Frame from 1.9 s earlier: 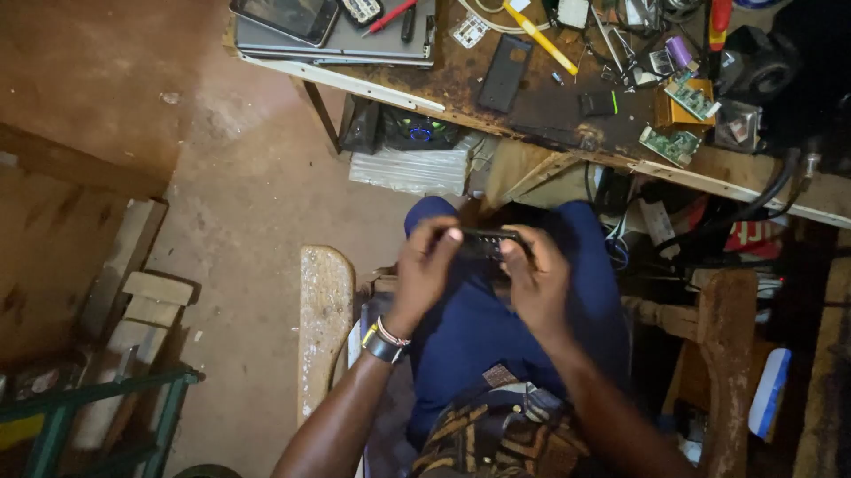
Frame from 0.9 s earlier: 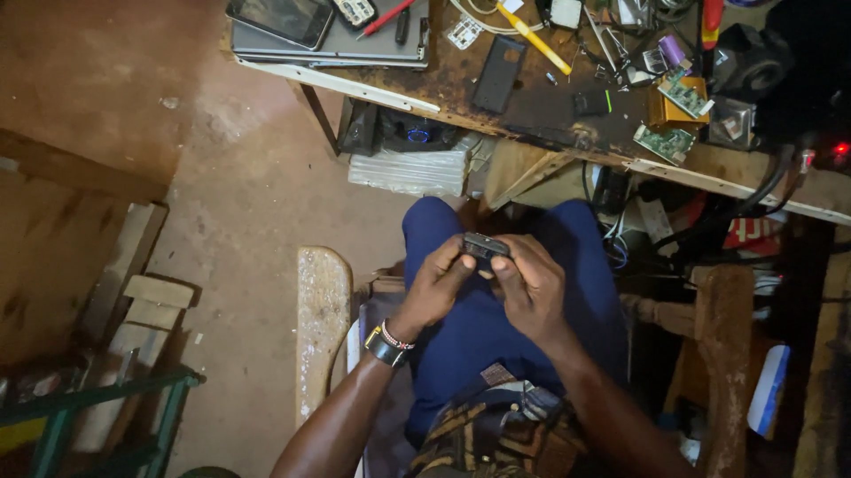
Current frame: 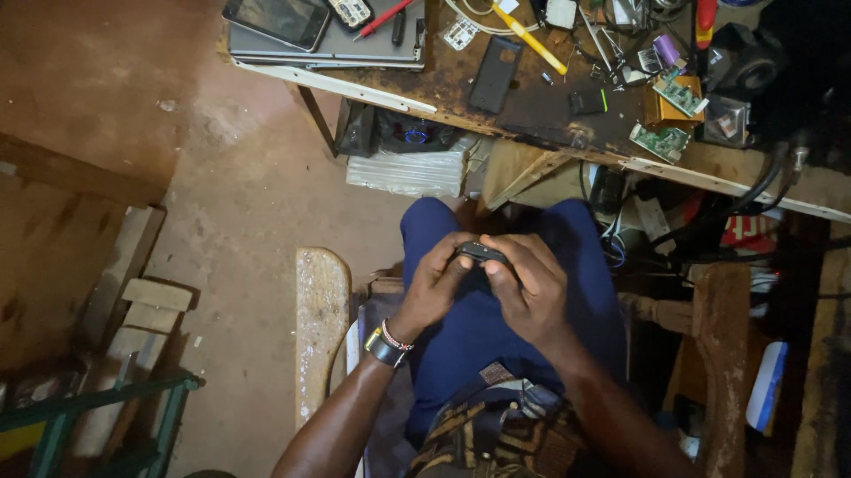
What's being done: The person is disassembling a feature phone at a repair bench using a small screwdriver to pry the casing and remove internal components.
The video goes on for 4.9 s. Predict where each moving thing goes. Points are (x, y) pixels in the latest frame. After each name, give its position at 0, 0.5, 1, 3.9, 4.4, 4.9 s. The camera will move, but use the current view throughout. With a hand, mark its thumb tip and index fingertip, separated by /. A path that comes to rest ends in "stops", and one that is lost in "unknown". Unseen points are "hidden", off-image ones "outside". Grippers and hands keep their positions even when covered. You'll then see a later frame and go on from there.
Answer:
black feature phone: (480, 254) (460, 235) (461, 239) (497, 232) (495, 222) (485, 234)
left hand: (472, 254)/(485, 243) (458, 250)/(477, 238) (457, 246)/(480, 238) (487, 263)/(480, 281) (482, 235)/(487, 244) (475, 227)/(486, 247)
right hand: (490, 259)/(488, 236) (470, 260)/(474, 235) (461, 274)/(472, 232) (516, 229)/(513, 222) (504, 242)/(503, 239) (498, 248)/(492, 243)

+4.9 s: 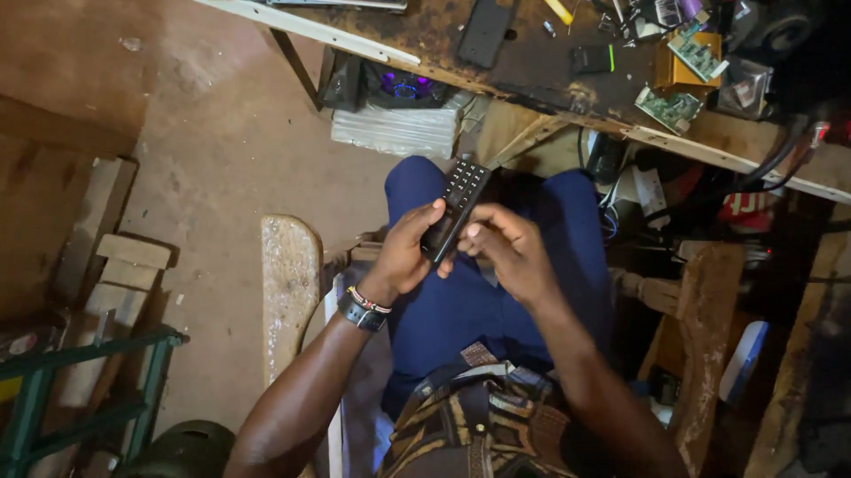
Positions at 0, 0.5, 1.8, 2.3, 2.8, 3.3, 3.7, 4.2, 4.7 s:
black feature phone: (455, 210) (455, 223) (405, 210) (405, 208) (408, 207) (424, 211) (435, 206) (425, 207) (417, 213)
left hand: (443, 202)/(456, 224) (442, 207)/(451, 245) (392, 183)/(403, 193) (395, 178)/(404, 191) (399, 180)/(408, 193) (418, 190)/(426, 202) (410, 188)/(458, 179) (394, 184)/(459, 187) (384, 183)/(442, 199)
right hand: (469, 228)/(463, 220) (472, 220)/(476, 186) (425, 250)/(424, 238) (424, 245)/(423, 237) (433, 242)/(429, 235) (447, 231)/(442, 225) (457, 225)/(444, 225) (437, 233)/(428, 247) (434, 236)/(427, 231)

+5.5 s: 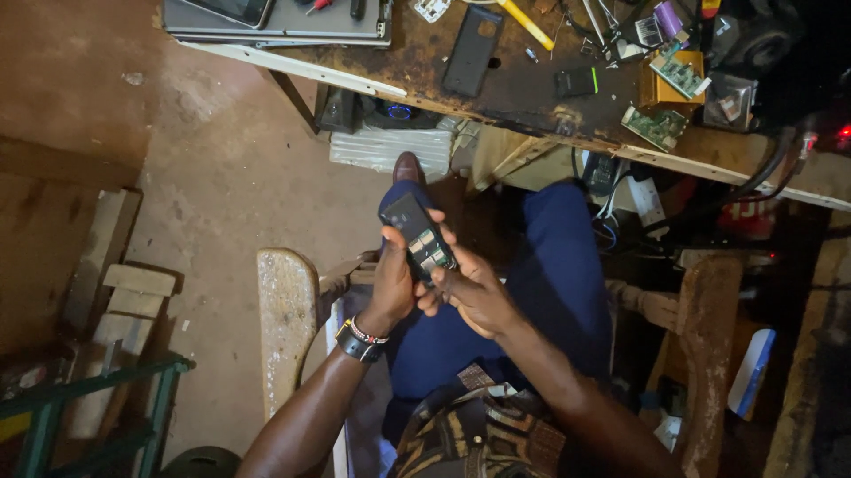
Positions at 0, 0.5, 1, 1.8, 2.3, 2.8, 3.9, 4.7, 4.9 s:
black feature phone: (419, 238) (415, 225) (410, 228) (411, 229) (443, 240) (460, 253) (455, 257) (461, 251) (463, 246)
left hand: (381, 227)/(439, 216) (411, 220)/(434, 201) (431, 235)/(436, 219) (429, 236)/(434, 218) (426, 221)/(421, 199) (449, 238)/(457, 244) (429, 225)/(457, 236) (454, 258)/(458, 244) (457, 252)/(461, 236)
right hand: (430, 272)/(422, 252) (440, 258)/(435, 244) (439, 255)/(432, 248) (434, 255)/(433, 266) (460, 253)/(472, 262) (474, 251)/(466, 227) (468, 260)/(456, 239) (467, 256)/(457, 237) (477, 248)/(464, 231)

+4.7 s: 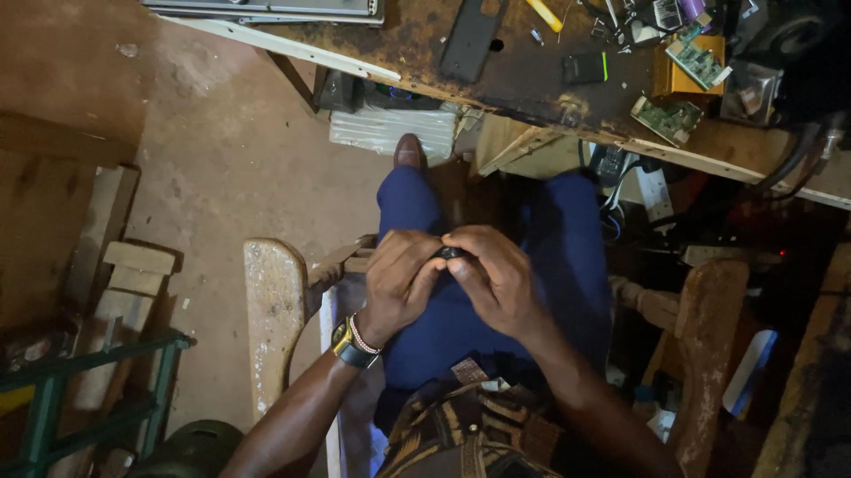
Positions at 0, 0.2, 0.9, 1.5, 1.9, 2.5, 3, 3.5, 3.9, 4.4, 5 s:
black feature phone: (448, 252) (450, 247) (452, 247) (449, 249) (448, 250) (443, 246) (447, 238) (452, 236) (454, 245) (449, 211) (438, 237)
left hand: (441, 259)/(446, 243) (443, 253)/(449, 235) (451, 256)/(448, 240) (454, 260)/(453, 241) (453, 260)/(453, 240) (424, 246)/(428, 232) (423, 237)/(433, 222) (427, 240)/(441, 226) (432, 245)/(445, 229) (423, 234)/(403, 195) (431, 244)/(438, 230)
right hand: (453, 258)/(444, 237) (465, 250)/(452, 230) (467, 248)/(451, 230) (468, 250)/(459, 221) (471, 249)/(459, 221) (477, 252)/(461, 221) (468, 248)/(466, 217) (465, 249)/(464, 218) (457, 253)/(449, 226) (496, 223)/(488, 205) (453, 260)/(445, 251)

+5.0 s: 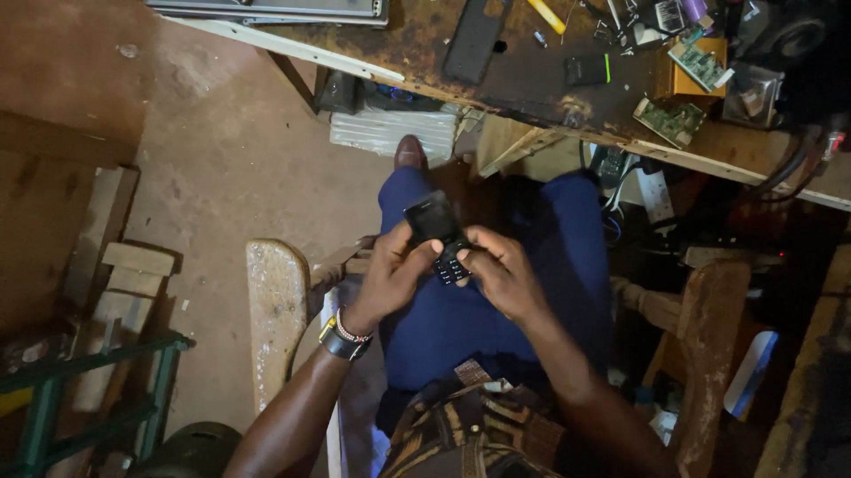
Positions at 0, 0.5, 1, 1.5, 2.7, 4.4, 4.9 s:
black feature phone: (440, 238) (450, 228) (452, 228) (446, 228) (445, 227) (333, 229) (374, 218)
left hand: (434, 244)/(441, 231) (435, 238)/(445, 231) (440, 246)/(446, 230) (438, 242)/(444, 226) (435, 236)/(444, 220) (333, 231)/(363, 212) (375, 213)/(398, 194)
right hand: (456, 261)/(448, 252) (455, 249)/(452, 245) (464, 242)/(455, 243) (460, 244)/(452, 244) (452, 237)/(445, 240) outside unknown

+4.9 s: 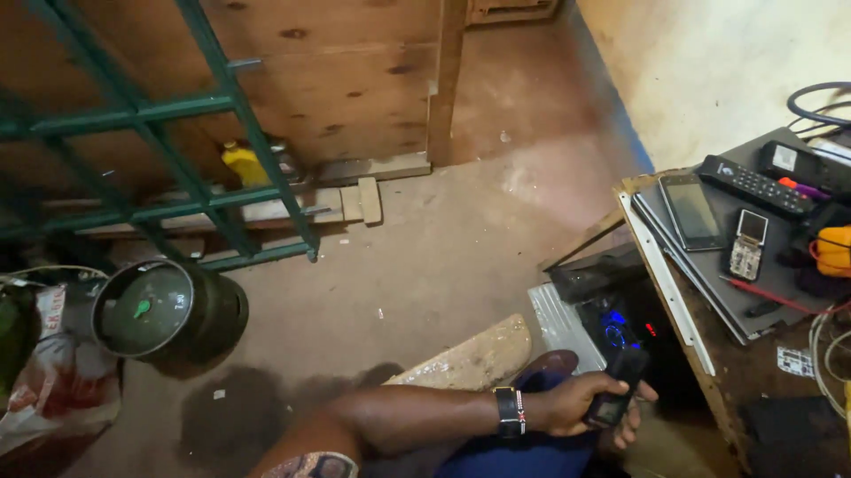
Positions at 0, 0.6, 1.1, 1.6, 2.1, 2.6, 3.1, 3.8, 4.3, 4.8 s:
black feature phone: (617, 388) (623, 388) (634, 392) (634, 400) (636, 401) (633, 411) stops
small green screwdriver: hidden outside outside outside outside (809, 470) (687, 477) stops
left hand: (626, 388)/(653, 399) (626, 377)/(656, 401) (635, 372)/(665, 414) (633, 373)/(668, 418) (634, 374)/(675, 416) (634, 382)/(672, 415) (631, 370)/(678, 417) (633, 374)/(675, 419) (634, 378)/(669, 414) (640, 380)/(669, 414)

